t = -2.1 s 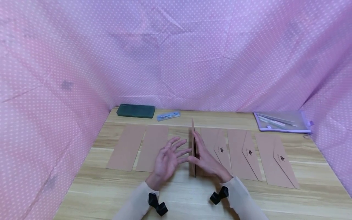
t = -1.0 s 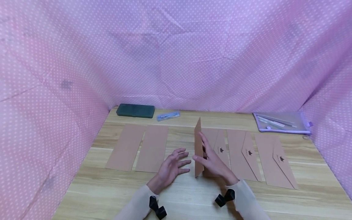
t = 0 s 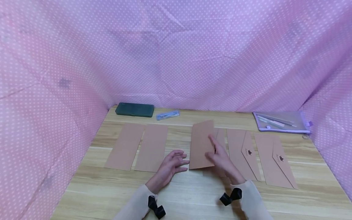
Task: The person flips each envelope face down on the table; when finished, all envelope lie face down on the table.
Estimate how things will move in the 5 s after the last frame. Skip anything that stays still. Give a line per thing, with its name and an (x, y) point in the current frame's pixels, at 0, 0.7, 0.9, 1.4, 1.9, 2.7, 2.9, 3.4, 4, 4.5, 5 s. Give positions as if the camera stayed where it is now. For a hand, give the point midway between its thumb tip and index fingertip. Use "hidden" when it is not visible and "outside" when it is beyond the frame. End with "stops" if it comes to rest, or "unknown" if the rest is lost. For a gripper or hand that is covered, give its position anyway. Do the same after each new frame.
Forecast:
brown paper envelope: (202, 145) (198, 144) (197, 144) (190, 137) (183, 142) (179, 148) stops
left hand: (182, 158) (184, 158) (184, 158) (176, 153) (169, 158) (164, 162) (163, 161) (159, 159) (159, 159) (158, 154) (171, 148)
right hand: (208, 145) (205, 145) (204, 145) (203, 146) (195, 153) (190, 158) (189, 158) (190, 160) (191, 162) (199, 159) (215, 153)

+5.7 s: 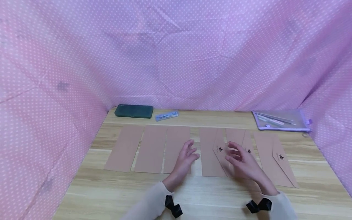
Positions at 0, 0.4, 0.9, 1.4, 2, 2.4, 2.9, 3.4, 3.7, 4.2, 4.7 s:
brown paper envelope: (215, 152) (215, 152) (215, 152) (215, 152) (215, 151) (216, 150) (215, 150) (215, 150) (216, 149) (217, 149) (221, 150)
left hand: (195, 149) (203, 151) (203, 152) (202, 153) (194, 150) (195, 149) (195, 148) (196, 147) (198, 147) (201, 149) (208, 152)
right hand: (227, 150) (226, 153) (223, 158) (222, 160) (223, 159) (223, 159) (220, 159) (219, 153) (220, 150) stops

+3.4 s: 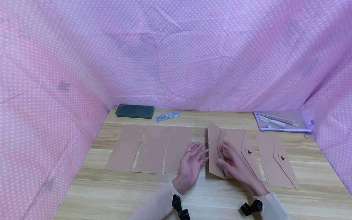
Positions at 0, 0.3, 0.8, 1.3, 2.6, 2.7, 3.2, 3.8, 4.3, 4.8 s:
brown paper envelope: (216, 150) (217, 150) (218, 150) (223, 151) (230, 153) (230, 153) (231, 148) (229, 146) (225, 143) (217, 144)
left hand: (197, 148) (199, 148) (202, 149) (209, 153) (211, 158) (211, 158) (214, 162) (217, 167) (213, 164) (205, 165)
right hand: (220, 153) (221, 151) (222, 152) (223, 151) (232, 151) (233, 152) (236, 147) (234, 147) (232, 150) (227, 162)

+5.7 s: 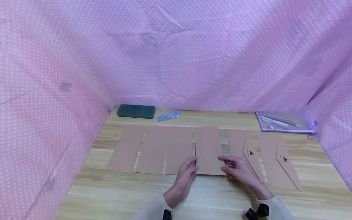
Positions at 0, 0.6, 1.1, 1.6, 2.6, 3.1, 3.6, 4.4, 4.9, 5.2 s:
left hand: (197, 163) (197, 163) (196, 164) (196, 164) (198, 161) (217, 158) (235, 156) (239, 157) (238, 155) (232, 153)
right hand: (220, 165) (219, 166) (219, 167) (219, 166) (235, 160) (255, 158) (262, 158) (257, 163) (256, 166) (256, 166)

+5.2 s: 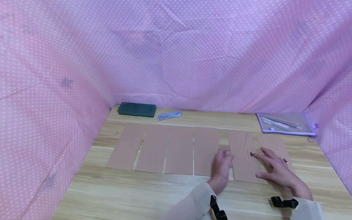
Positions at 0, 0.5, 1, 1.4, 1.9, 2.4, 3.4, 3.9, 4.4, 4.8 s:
brown paper envelope: (244, 155) (247, 155) (244, 154) (244, 153) (244, 152) (249, 154) (256, 155) (257, 156) (259, 153) (259, 151)
left hand: (233, 153) (232, 151) (229, 149) (231, 149) (235, 149) (243, 155) (250, 167) stops
right hand: (256, 167) (257, 166) (250, 165) (254, 152) (254, 147) (257, 146) (260, 150) (264, 152) (268, 151) (269, 149)

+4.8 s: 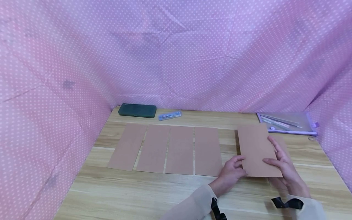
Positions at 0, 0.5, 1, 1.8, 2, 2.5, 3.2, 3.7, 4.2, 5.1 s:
brown paper envelope: (259, 150) (255, 148) (249, 146) (241, 153) (239, 154) (237, 154) stops
left hand: (248, 167) (246, 164) (241, 162) (234, 163) (233, 162) (231, 160) (229, 158) (229, 158) (229, 158) (252, 160)
right hand: (269, 148) (267, 149) (264, 155) (255, 162) (253, 163) (253, 165) (251, 161) (254, 162) (255, 163) (297, 160)

